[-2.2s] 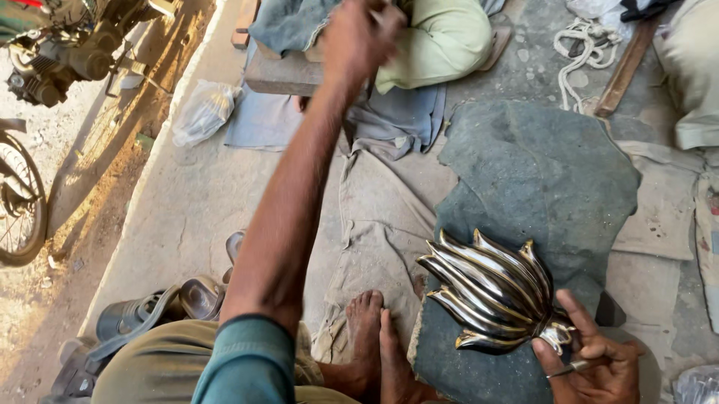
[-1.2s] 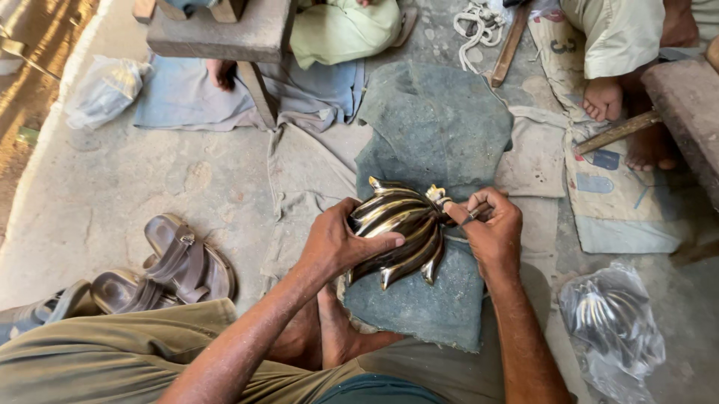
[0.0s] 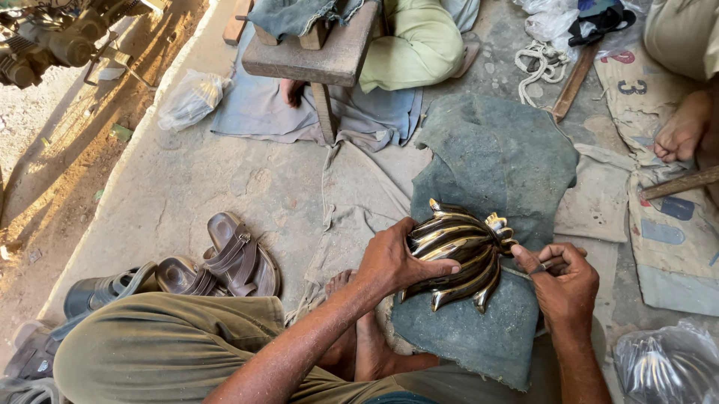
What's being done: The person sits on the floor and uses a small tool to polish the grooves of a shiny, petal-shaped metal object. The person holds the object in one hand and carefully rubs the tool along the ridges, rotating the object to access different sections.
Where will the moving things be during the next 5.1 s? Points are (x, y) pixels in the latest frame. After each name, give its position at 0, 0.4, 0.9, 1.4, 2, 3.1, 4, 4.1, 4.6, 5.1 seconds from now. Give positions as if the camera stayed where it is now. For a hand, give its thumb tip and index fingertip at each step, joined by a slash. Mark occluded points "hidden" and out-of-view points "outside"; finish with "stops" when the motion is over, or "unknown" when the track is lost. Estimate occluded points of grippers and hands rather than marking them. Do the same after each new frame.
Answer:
shiny lotus-shaped metal ornament: (458, 254) (460, 255) (460, 255) (458, 256) (479, 272) (437, 304) (447, 302) (450, 301) (476, 314) (458, 313)
small thin metal hand tool: (544, 267) (541, 271) (581, 296) (572, 373) (629, 393) (558, 346) (525, 324) (527, 323) (536, 341) (526, 349)
left hand: (453, 271)/(420, 230) (453, 272)/(421, 232) (453, 274)/(420, 231) (454, 273)/(422, 232) (462, 311)/(447, 254) (395, 347)/(416, 324) (446, 361)/(428, 313) (435, 358)/(428, 314) (502, 309)/(506, 269) (490, 285)/(493, 280)
right hand: (520, 251)/(534, 258) (520, 255)/(530, 261) (559, 273)/(570, 275) (550, 347)/(570, 332) (593, 365)/(607, 370) (545, 349)/(557, 340) (511, 327)/(525, 309) (514, 325)/(528, 301) (524, 347)/(534, 331) (517, 352)/(529, 340)

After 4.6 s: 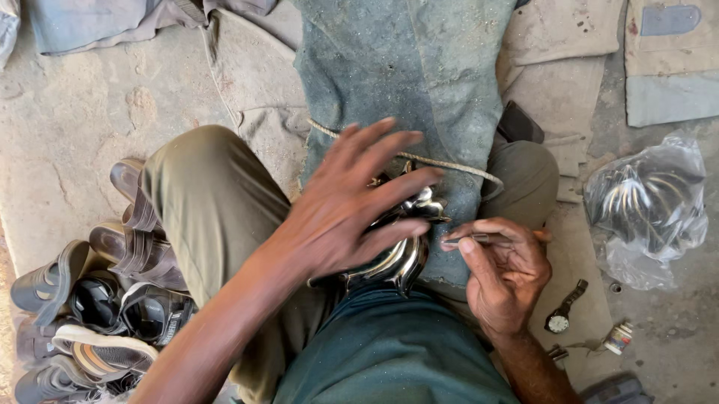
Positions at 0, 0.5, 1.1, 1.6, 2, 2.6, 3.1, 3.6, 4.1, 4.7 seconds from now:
small thin metal hand tool: (477, 237) (465, 250) (452, 239) (452, 239) (491, 247) (512, 224) (467, 206) (465, 206) (469, 221) (466, 243)
left hand: (420, 231)/(422, 177) (410, 197)/(417, 185) (419, 198)/(425, 186) (418, 199)/(422, 185) (440, 194)/(432, 179) (432, 178)/(417, 164) (435, 186)/(419, 171) (435, 186)/(421, 168) (434, 183)/(418, 168) (428, 172)/(412, 161)
right hand: (465, 244)/(475, 227) (456, 254)/(467, 240) (444, 243)/(451, 230) (440, 244)/(447, 232) (486, 249)/(494, 240) (486, 227)/(501, 209) (459, 213)/(464, 195) (455, 211)/(462, 197) (460, 226)/(471, 213) (463, 244)/(475, 239)

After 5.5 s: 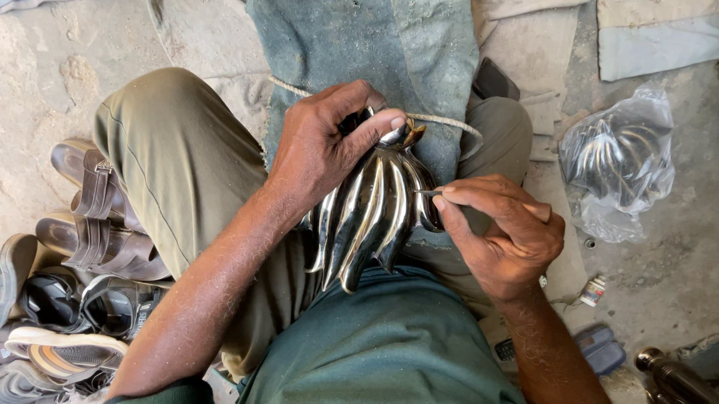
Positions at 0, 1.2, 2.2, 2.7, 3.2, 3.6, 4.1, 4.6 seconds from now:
small thin metal hand tool: (447, 193) (439, 235) (439, 208) (436, 211) (436, 238) (450, 255) (454, 175) (464, 158)
left hand: (399, 122)/(379, 117) (394, 116)/(377, 110) (351, 104)/(346, 113) (352, 105)/(348, 113) (355, 106)/(349, 112) (364, 106)/(357, 113) (398, 120)/(377, 114) (399, 120)/(378, 113)
right hand: (439, 199)/(454, 190) (431, 243)/(441, 240) (439, 219)/(447, 209) (431, 222)/(439, 212) (429, 241)/(435, 233) (446, 255)/(452, 248) (438, 182)/(452, 163) (438, 169)/(451, 139)

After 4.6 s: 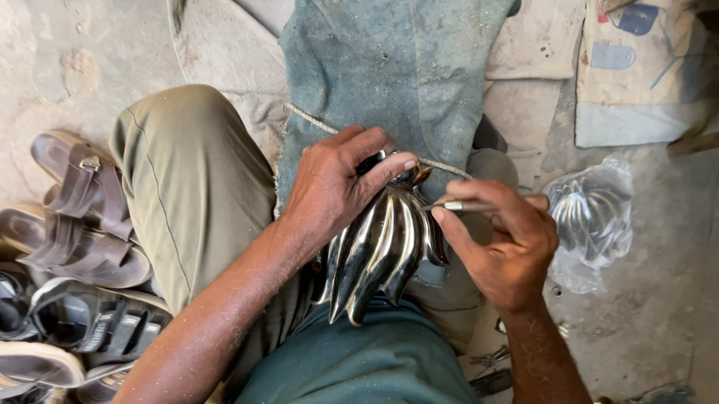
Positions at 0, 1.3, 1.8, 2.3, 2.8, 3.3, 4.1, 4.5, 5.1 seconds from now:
shiny lotus-shaped metal ornament: (380, 238) (381, 241) (383, 243) (385, 243) (384, 244) (385, 242) (388, 240) (402, 249) (405, 248)
small thin metal hand tool: (466, 205) (452, 197) (453, 205) (449, 202) (446, 215) (448, 227) (448, 247) (470, 249) (463, 244)
left hand: (411, 164)/(390, 153) (418, 160)/(396, 154) (418, 153)/(401, 145) (418, 150)/(397, 144) (419, 149)/(397, 143) (419, 150)/(396, 142) (419, 148)/(396, 138) (426, 152)/(406, 137) (422, 150)/(405, 134)
right hand: (441, 212)/(457, 187) (438, 203)/(443, 191) (447, 211)/(456, 199) (445, 208)/(451, 195) (448, 218)/(453, 208) (448, 231)/(454, 224) (449, 247)/(454, 246) (459, 250)/(473, 238) (457, 246)/(466, 238)

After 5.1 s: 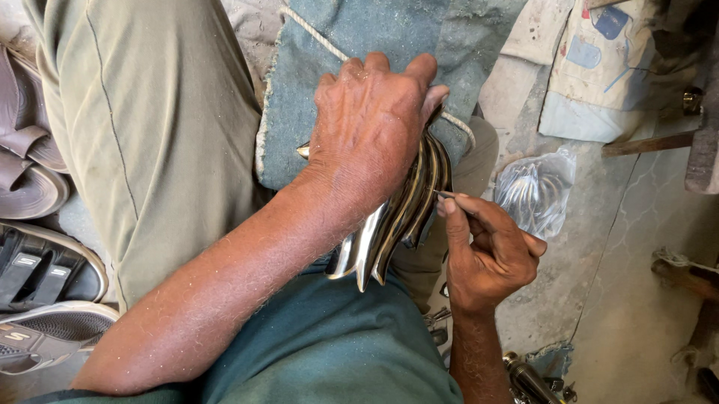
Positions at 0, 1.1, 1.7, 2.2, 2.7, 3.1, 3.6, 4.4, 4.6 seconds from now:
shiny lotus-shaped metal ornament: (399, 200) (394, 199) (392, 198) (392, 196) (389, 193) (388, 192) (388, 190) (365, 188) (364, 190)
small thin metal hand tool: (458, 202) (436, 225) (426, 240) (418, 247) (439, 248) (421, 246) (454, 261) (455, 216) (454, 202)
left hand: (438, 95)/(421, 73) (445, 90)/(424, 63) (446, 90)/(425, 67) (448, 89)/(428, 63) (457, 91)/(439, 70) (458, 90)/(436, 79) (455, 91)/(439, 70) (309, 128)/(276, 132) (317, 136)/(294, 131)
right hand: (450, 204)/(463, 196) (436, 227)/(446, 226) (424, 243)/(432, 245) (417, 253)/(424, 253) (425, 247)/(442, 243) (415, 250)/(422, 246) (447, 257)/(458, 256) (455, 224)/(470, 215) (453, 205)/(468, 197)

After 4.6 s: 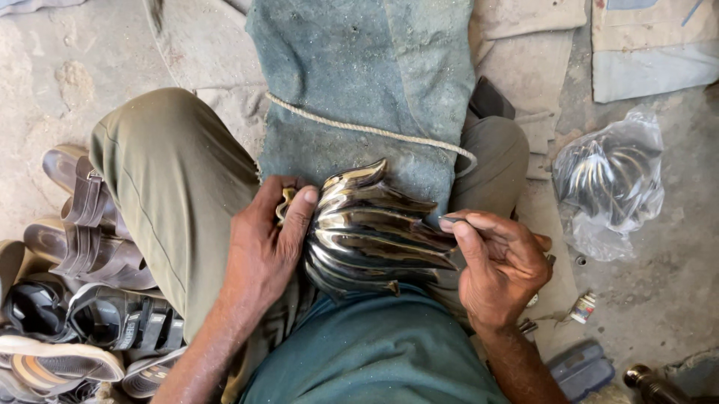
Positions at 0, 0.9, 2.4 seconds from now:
left hand: (308, 195)/(293, 192) (295, 217)/(298, 225) (305, 173)/(298, 184)
right hand: (464, 225)/(475, 214) (454, 222)/(464, 211) (446, 216)/(457, 214)

